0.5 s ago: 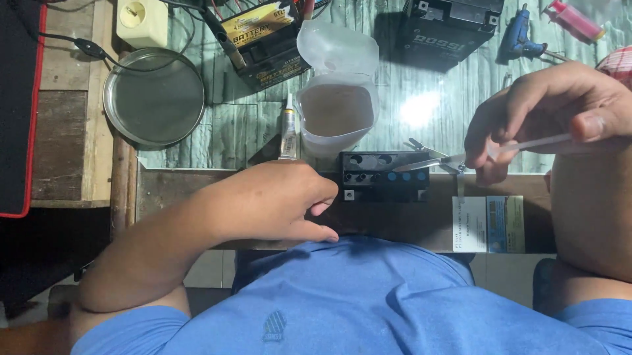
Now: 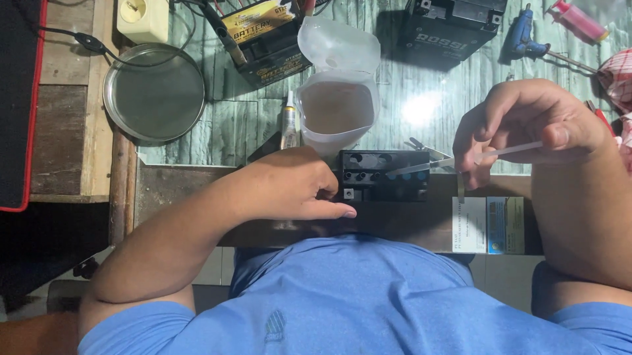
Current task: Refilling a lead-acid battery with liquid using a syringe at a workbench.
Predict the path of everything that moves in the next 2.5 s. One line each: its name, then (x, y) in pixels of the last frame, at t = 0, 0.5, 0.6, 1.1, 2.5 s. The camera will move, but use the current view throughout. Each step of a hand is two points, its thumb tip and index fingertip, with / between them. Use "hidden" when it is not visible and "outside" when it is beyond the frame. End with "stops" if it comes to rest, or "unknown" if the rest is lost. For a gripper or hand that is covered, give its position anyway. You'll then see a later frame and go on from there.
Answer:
thin clear plastic syringe: (466, 159) (457, 166) (452, 169) (441, 173) (484, 142)
left hand: (352, 215)/(307, 209) (350, 218)/(306, 209) (349, 219)/(306, 211) (348, 219)/(305, 211) (304, 271)/(282, 247)
right hand: (548, 137)/(492, 139) (534, 154)/(476, 144) (530, 164)/(470, 143) (509, 177)/(457, 130) (535, 160)/(541, 142)

